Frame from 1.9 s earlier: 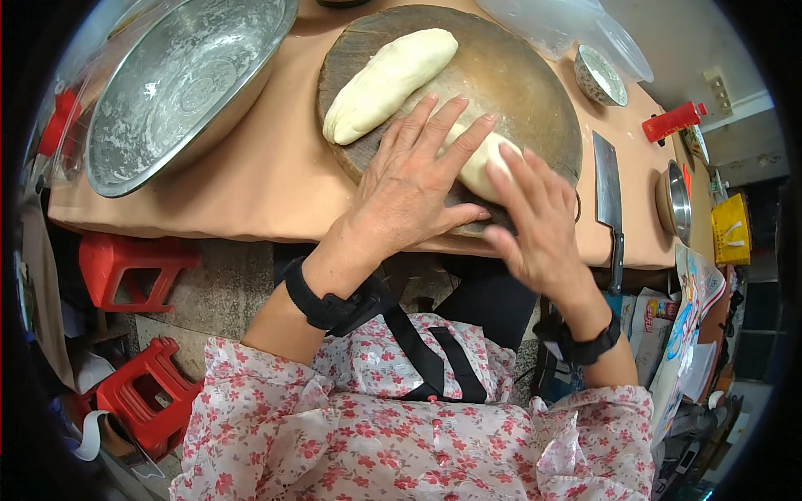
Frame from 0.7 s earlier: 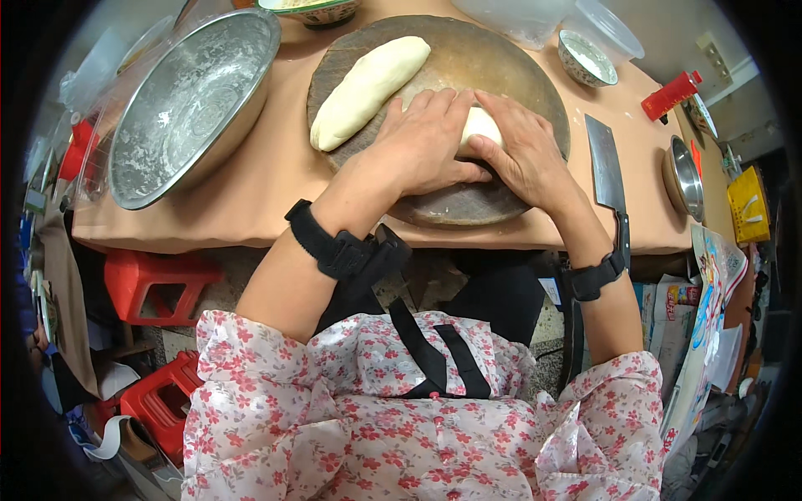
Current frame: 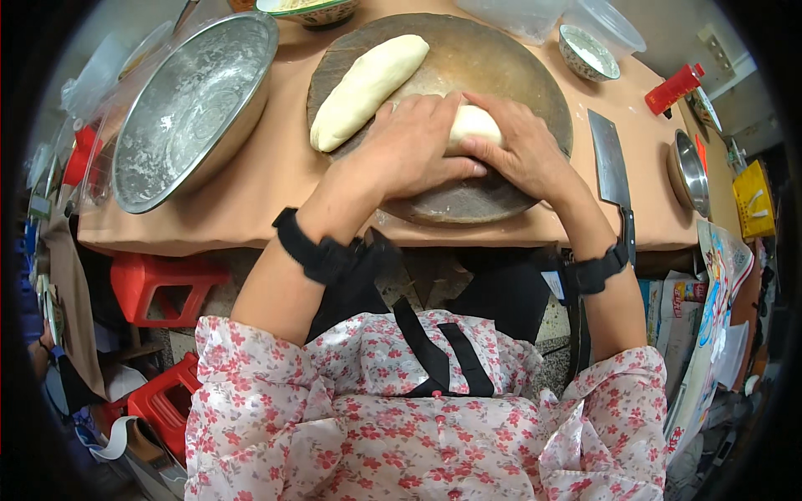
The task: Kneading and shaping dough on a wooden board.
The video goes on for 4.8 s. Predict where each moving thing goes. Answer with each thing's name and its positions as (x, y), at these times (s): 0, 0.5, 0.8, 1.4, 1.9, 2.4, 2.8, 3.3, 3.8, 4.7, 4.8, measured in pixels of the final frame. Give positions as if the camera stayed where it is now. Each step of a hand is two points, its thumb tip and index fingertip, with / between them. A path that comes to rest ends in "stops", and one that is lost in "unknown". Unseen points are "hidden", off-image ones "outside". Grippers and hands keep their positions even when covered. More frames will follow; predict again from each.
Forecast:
pale dough log: (459, 129) (455, 183) (450, 157) (456, 133) (449, 161) (449, 171) (452, 146) (450, 196) (453, 150) stops
left hand: (470, 169)/(459, 91) (434, 210)/(455, 162) (439, 200)/(459, 135) (461, 180)/(449, 98) (459, 241)/(460, 144) (449, 252)/(458, 164) (461, 205)/(455, 119) (438, 230)/(455, 167) (442, 143)/(452, 111) (467, 181)/(462, 99) (461, 194)/(460, 116)
right hand: (464, 148)/(470, 93) (473, 214)/(473, 164) (474, 179)/(476, 129) (450, 140)/(464, 99) (453, 207)/(470, 135) (453, 229)/(468, 154) (450, 184)/(465, 116) (458, 222)/(463, 172) (460, 134)/(472, 98) (469, 126)/(470, 97) (468, 142)/(473, 106)

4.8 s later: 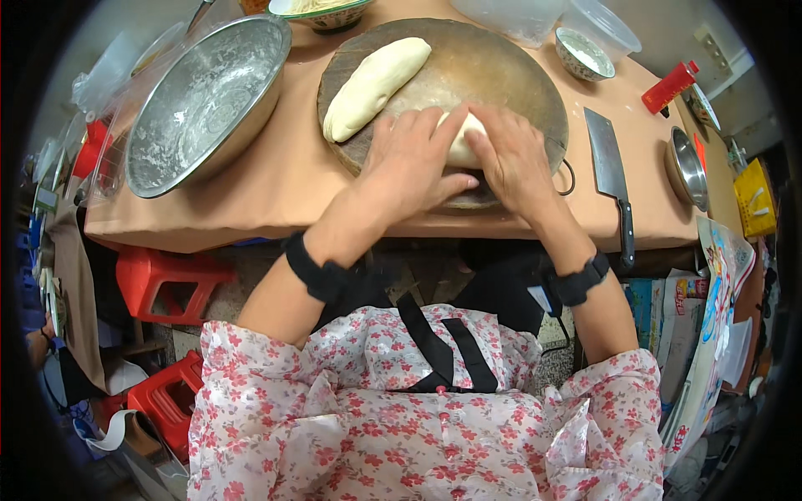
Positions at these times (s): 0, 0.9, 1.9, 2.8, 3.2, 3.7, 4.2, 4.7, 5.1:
pale dough log: (456, 140) (455, 148) (453, 130) (452, 126) (446, 180) (454, 132) (453, 183) (458, 148) (449, 183)
left hand: (462, 186)/(460, 111) (439, 172)/(460, 118) (448, 173)/(445, 84) (461, 175)/(442, 90) (448, 263)/(458, 173) (454, 166)/(452, 99) (453, 211)/(458, 147) (468, 161)/(462, 117) (451, 253)/(467, 177)
right hand: (468, 135)/(472, 102) (455, 170)/(471, 117) (441, 149)/(453, 97) (438, 143)/(450, 97) (449, 241)/(469, 171) (444, 137)/(456, 106) (445, 201)/(465, 155) (467, 112)/(466, 102) (456, 216)/(470, 157)

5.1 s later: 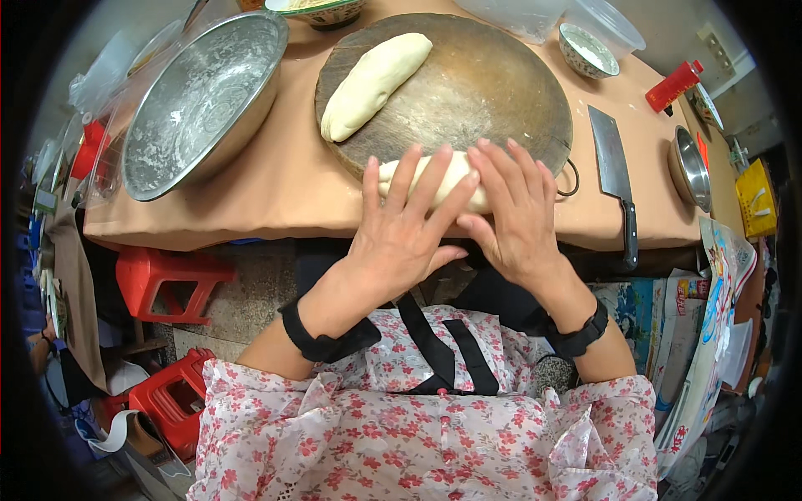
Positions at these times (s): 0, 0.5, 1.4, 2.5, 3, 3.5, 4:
pale dough log: (451, 182) (459, 146) (460, 155) (453, 155) (476, 105) (443, 133) (477, 92)
left hand: (453, 252)/(469, 176) (463, 189)/(462, 114) (451, 180)/(457, 131) (440, 191)/(427, 122) (454, 203)/(445, 135) (450, 210)/(437, 155) (450, 214)/(439, 160)
right hand: (458, 216)/(473, 155) (462, 144)/(469, 107) (456, 179)/(473, 124) (456, 208)/(462, 131) (467, 60)/(471, 69) (452, 208)/(449, 136) (472, 64)/(471, 54)

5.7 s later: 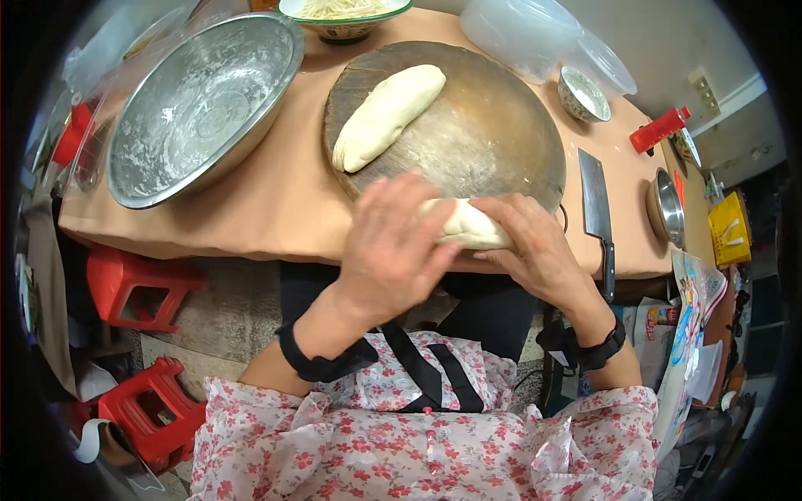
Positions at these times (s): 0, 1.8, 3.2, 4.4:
pale dough log: (464, 224) (468, 225) (463, 172) (454, 191)
pale dough log: (387, 115) (387, 115) (387, 115) (412, 104)
left hand: (448, 247)/(445, 199) (451, 290)/(479, 221) (459, 210)/(468, 137) (385, 127)/(419, 82)
right hand: (482, 253)/(480, 203) (471, 277)/(492, 219) (465, 182)/(481, 143) (458, 215)/(478, 172)

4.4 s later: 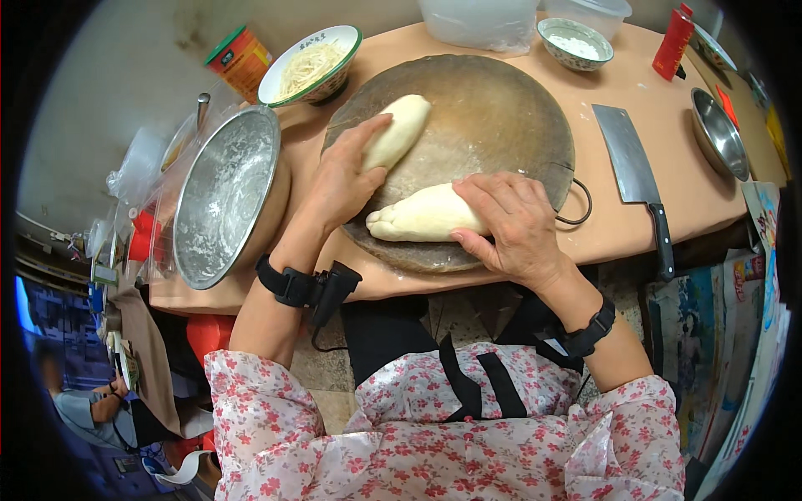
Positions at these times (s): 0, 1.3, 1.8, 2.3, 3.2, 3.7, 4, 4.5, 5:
pale dough log: (445, 212) (453, 180) (453, 208) (443, 211) (447, 208) (448, 199) (454, 208) (436, 172) (440, 194)
pale dough log: (388, 140) (438, 132) (440, 164) (423, 181) hidden hidden hidden hidden hidden
left hand: (375, 169)/(387, 117) (453, 159)/(415, 105) (441, 211)/(430, 161) (447, 217)/(429, 172) (477, 221)/(438, 154) (444, 226)/(420, 170) (443, 248)/(430, 184) (409, 210)/(399, 164) (430, 191)/(405, 148)
right hand: (457, 233)/(463, 184) (440, 145)/(457, 95) (477, 208)/(482, 159) (442, 194)/(452, 163) (458, 196)/(454, 158) (473, 192)/(479, 145) (476, 219)/(498, 162) (494, 199)/(496, 146) (460, 187)/(473, 129)

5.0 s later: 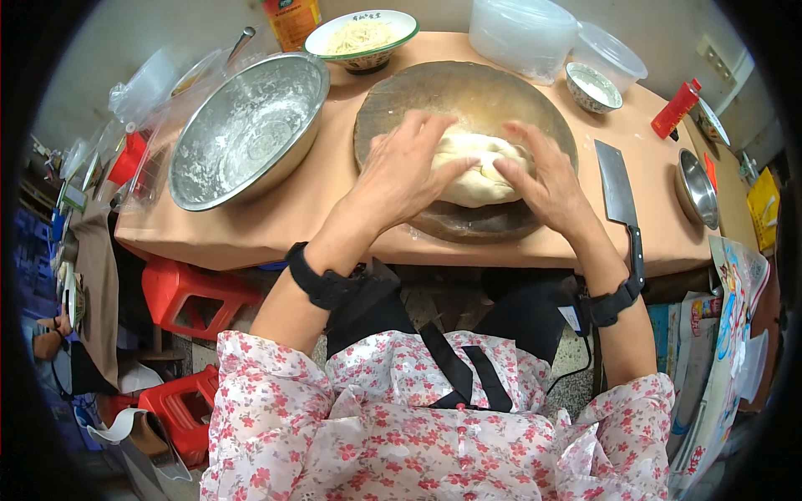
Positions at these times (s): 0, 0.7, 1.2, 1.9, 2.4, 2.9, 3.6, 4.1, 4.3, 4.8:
pale dough log: (471, 169) (465, 192) (464, 174) (468, 162) (467, 195) (467, 160) (473, 146) (467, 184) (465, 196) (464, 144)
left hand: (467, 162)/(451, 123) (491, 229)/(472, 175) (482, 152)/(464, 147) (481, 119)/(461, 126) (482, 247)/(468, 176) (487, 137)/(459, 138) (481, 104)/(460, 96) (459, 219)/(465, 164) (453, 265)/(462, 213) (476, 184)/(458, 108)
right hand: (493, 166)/(508, 126) (478, 217)/(488, 170) (482, 149)/(483, 143) (483, 121)/(485, 135) (480, 230)/(502, 177) (481, 132)/(483, 132) (481, 104)/(482, 104) (486, 210)/(493, 162) (483, 270)/(480, 221) (470, 154)/(473, 113)

